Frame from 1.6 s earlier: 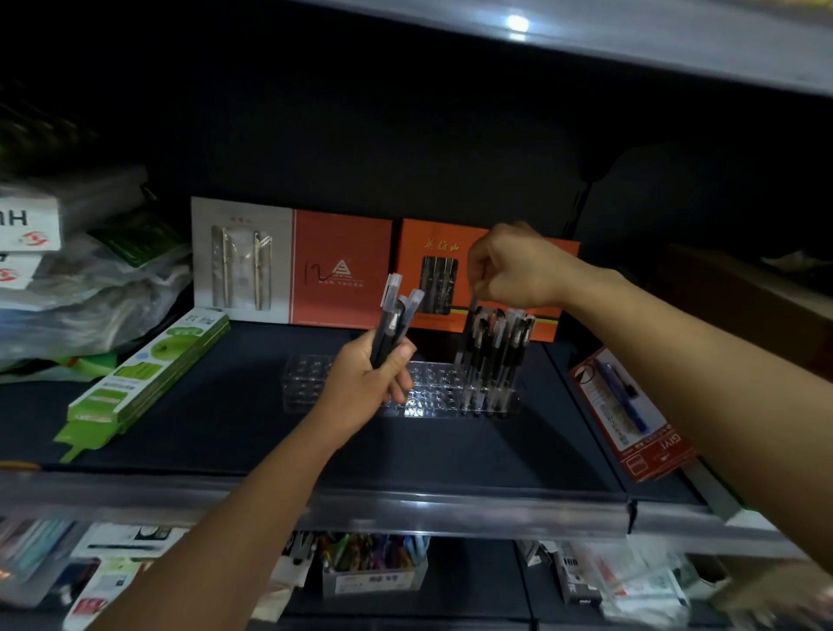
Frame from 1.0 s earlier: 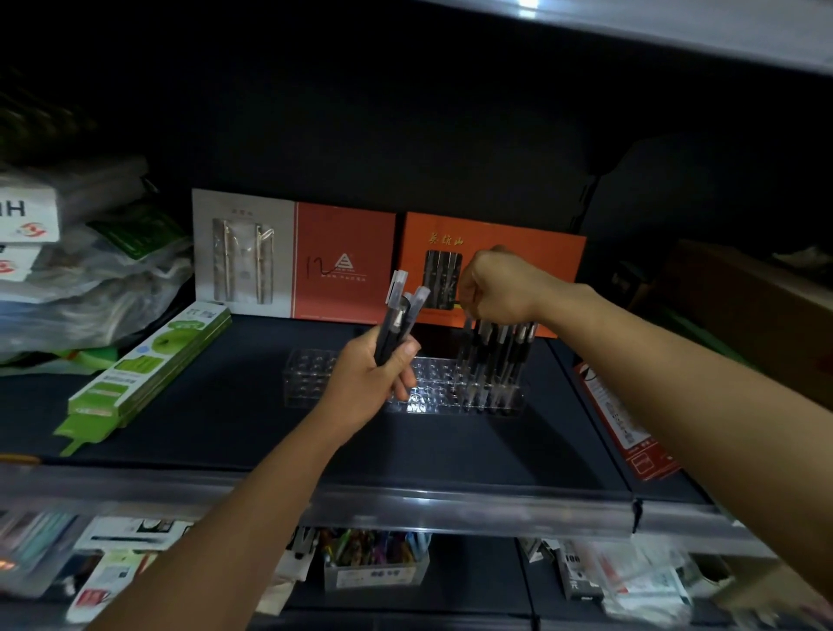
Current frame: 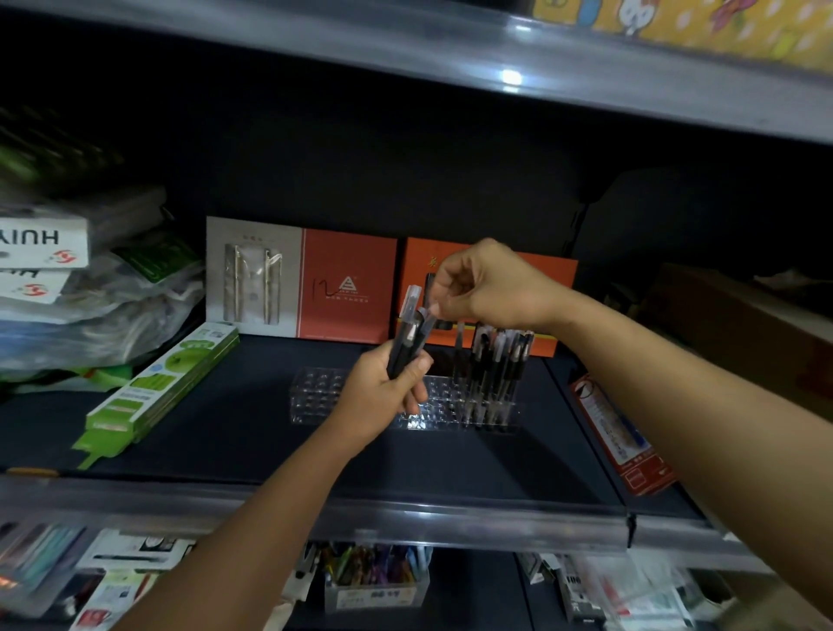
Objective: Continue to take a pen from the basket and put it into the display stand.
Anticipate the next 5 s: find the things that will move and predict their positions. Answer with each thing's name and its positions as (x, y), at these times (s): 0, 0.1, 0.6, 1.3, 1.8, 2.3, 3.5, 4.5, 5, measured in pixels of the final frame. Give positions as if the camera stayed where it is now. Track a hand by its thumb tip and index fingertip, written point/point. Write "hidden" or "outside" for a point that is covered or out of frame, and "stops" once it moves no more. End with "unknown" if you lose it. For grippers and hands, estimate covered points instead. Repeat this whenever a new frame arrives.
bunch of black pens: (406, 336) (405, 336) (390, 338) (397, 341) (399, 341) (395, 342) (403, 331) (392, 333) (388, 330)
black pen with clear cap: (419, 338) (425, 324) (460, 299) (469, 347) (468, 355) (464, 364) hidden hidden hidden
black pen with clear cap: hidden hidden hidden hidden hidden hidden (418, 341) (431, 329) (432, 321)
left hand: (425, 359)/(428, 365) (423, 360)/(426, 366) (408, 361)/(415, 365) (414, 361)/(421, 366) (415, 362)/(424, 367) (411, 366)/(420, 369) (428, 350)/(440, 352) (411, 355)/(424, 360) (408, 353)/(421, 355)
right hand: (431, 309)/(438, 310) (443, 295)/(442, 296) (486, 249)/(477, 247) (486, 299)/(475, 302) (482, 316)/(471, 313) (472, 325)/(469, 326) (427, 320)/(439, 323) (451, 294)/(459, 295) (461, 283)/(461, 283)

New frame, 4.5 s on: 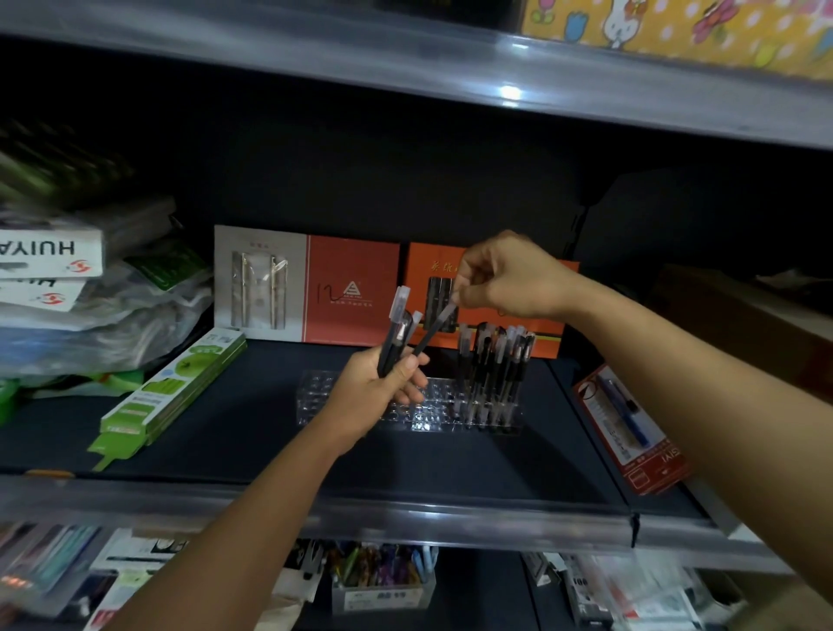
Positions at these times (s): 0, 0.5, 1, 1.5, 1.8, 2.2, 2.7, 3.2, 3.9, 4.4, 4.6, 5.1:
bunch of black pens: (394, 336) (391, 333) (394, 329) (370, 320) (386, 320) (402, 318) (396, 329) (398, 337) (403, 340) stops
black pen with clear cap: (432, 332) (433, 324) (431, 334) (432, 310) (460, 273) (455, 279) (447, 299) (476, 345) (472, 358) (470, 371) stops
left hand: (414, 358)/(426, 362) (410, 356)/(423, 357) (409, 353)/(420, 352) (389, 339)/(399, 332) (406, 339)/(417, 334) (423, 340)/(435, 339) (414, 352)/(426, 355) (414, 359)/(428, 361) (420, 363)/(432, 363) (418, 364)/(433, 367) stops
right hand: (451, 298)/(459, 298) (461, 287)/(461, 287) (455, 314)/(450, 316) (478, 311)/(480, 314) (463, 314)/(465, 303) (444, 316)/(446, 307) (462, 259)/(464, 263) (482, 307)/(484, 313) (477, 321)/(475, 329) (471, 342)/(471, 341) (470, 353)/(471, 353) (416, 302)/(414, 290)

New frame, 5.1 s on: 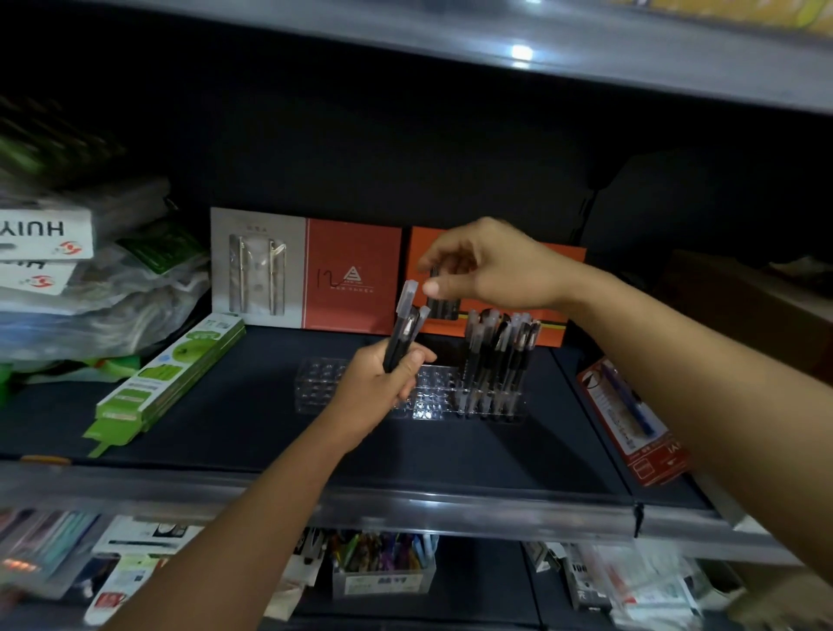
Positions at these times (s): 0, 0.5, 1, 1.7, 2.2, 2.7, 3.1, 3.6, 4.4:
bunch of black pens: (404, 330) (397, 338) (362, 340) (397, 339) (398, 340) (395, 340) (405, 336) hidden hidden
black pen with clear cap: hidden (402, 322) (429, 301) (461, 331) (453, 339) (454, 348) (448, 343) stops
black pen with clear cap: hidden hidden hidden hidden hidden hidden (412, 329) (430, 314) (467, 328)
left hand: (420, 349)/(434, 359) (420, 352)/(419, 359) (371, 346)/(385, 359) (407, 344)/(421, 361) (408, 346)/(419, 362) (407, 346)/(420, 362) (419, 339)/(432, 354) (411, 341)/(429, 347) (411, 342)/(422, 360)
right hand: (419, 287)/(416, 274) (415, 283)/(419, 286) (456, 243)/(454, 248) (479, 283)/(471, 288) (458, 307)/(449, 310) (455, 319)/(448, 315) (430, 317)/(418, 302) (447, 282)/(443, 282) (491, 281)/(478, 285)

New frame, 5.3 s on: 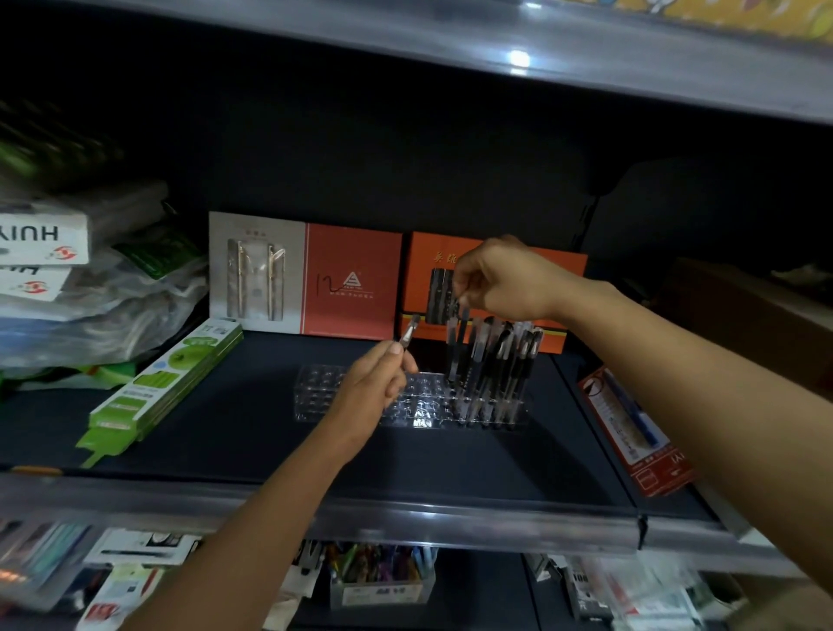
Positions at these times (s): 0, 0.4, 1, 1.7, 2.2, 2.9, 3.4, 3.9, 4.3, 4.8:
black pen with silver tip: (404, 345) (407, 346) (407, 346) (428, 341) (467, 308) (462, 353) (457, 369) (452, 384) hidden hidden
left hand: (396, 344)/(415, 374) (401, 346)/(418, 375) (405, 352)/(420, 375) (430, 344)/(444, 365) (409, 357)/(428, 383) (397, 353)/(412, 383) (388, 357)/(400, 388) (383, 363)/(381, 377) (284, 392)/(290, 382) outside
right hand: (473, 294)/(464, 302) (474, 307)/(464, 308) (463, 331)/(459, 329) (437, 315)/(438, 317) (498, 247)/(489, 249) (471, 306)/(466, 315) (476, 326)/(461, 327) (443, 336)/(437, 320) (371, 352)/(357, 332) outside

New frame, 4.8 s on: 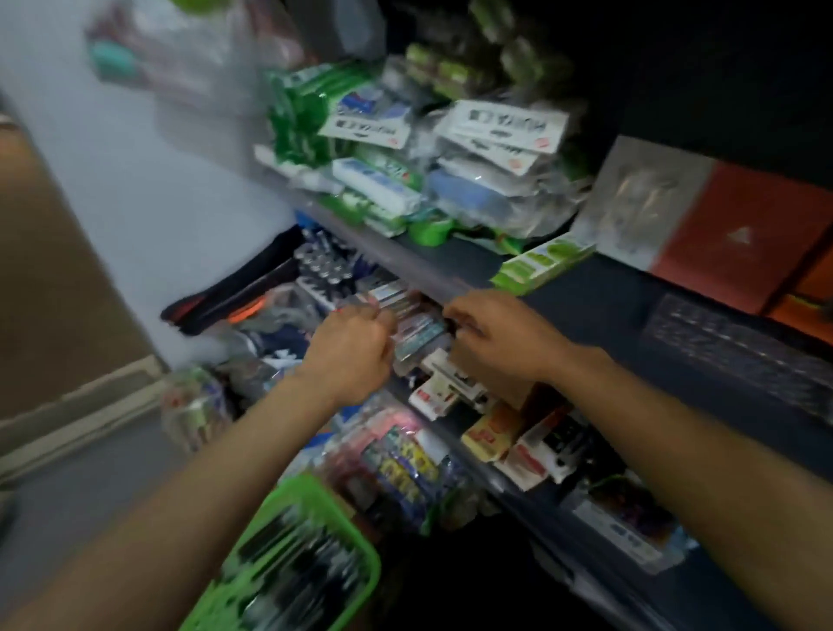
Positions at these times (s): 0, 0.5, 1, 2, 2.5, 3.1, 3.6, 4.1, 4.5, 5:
bunch of black pens: hidden hidden hidden (288, 556) (287, 558) (291, 486) (374, 337) (633, 270) (805, 298) (812, 295)
left hand: (387, 339)/(386, 328) (274, 488)/(273, 474) (272, 547)/(266, 531) (290, 572)/(267, 549) (278, 573)/(269, 550) (293, 501)/(279, 510) (397, 341)/(389, 369) (676, 269)/(671, 294) outside outside
right hand: (461, 326)/(454, 320) (326, 434)/(310, 422) (324, 459)/(315, 456) (337, 472)/(324, 466) (332, 485)/(324, 481) (342, 467)/(329, 458) (445, 352)/(437, 342) (757, 244)/(733, 218) outside outside

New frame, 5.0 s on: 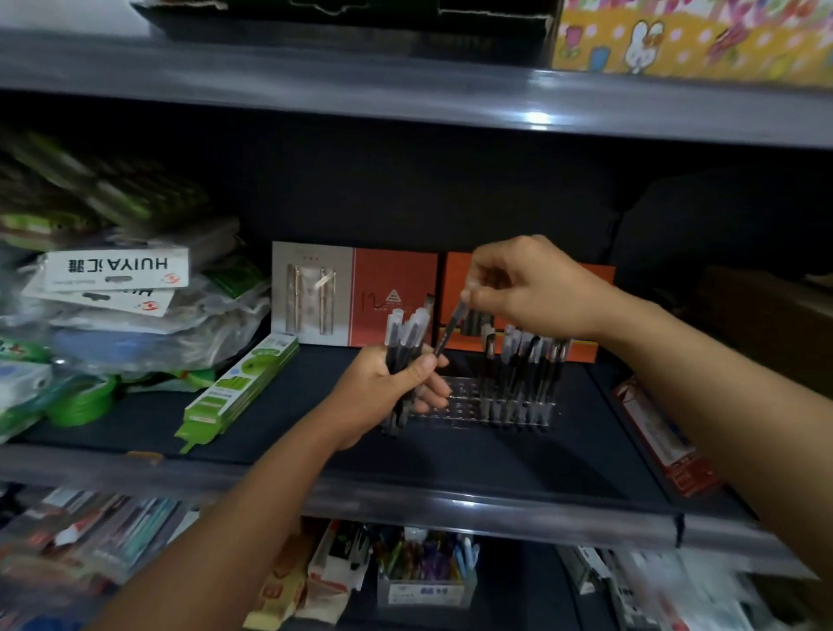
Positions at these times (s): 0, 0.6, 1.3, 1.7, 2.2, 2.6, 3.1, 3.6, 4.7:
bunch of black pens: (404, 362) (418, 363) (423, 370) (419, 370) (426, 369) (424, 369) (426, 370) (428, 368) (408, 371)
black pen with clear cap: (450, 327) (505, 327) (483, 353) (482, 357) (481, 362) (481, 362) (487, 372) hidden hidden
black pen with clear cap: hidden hidden hidden hidden hidden hidden hidden (444, 348) (457, 302)
left hand: (431, 356)/(444, 366) (442, 363)/(458, 364) (447, 371)/(462, 369) (442, 372)/(458, 370) (449, 371)/(464, 369) (447, 373)/(463, 371) (448, 374)/(464, 372) (451, 370)/(467, 369) (434, 369)/(442, 376)
right hand: (460, 290)/(479, 301) (515, 288)/(524, 295) (492, 311)/(500, 319) (486, 326)/(492, 334) (479, 332)/(489, 339) (479, 336)/(487, 342) (476, 344)/(479, 342) (475, 335)/(464, 318) (490, 253)/(485, 265)

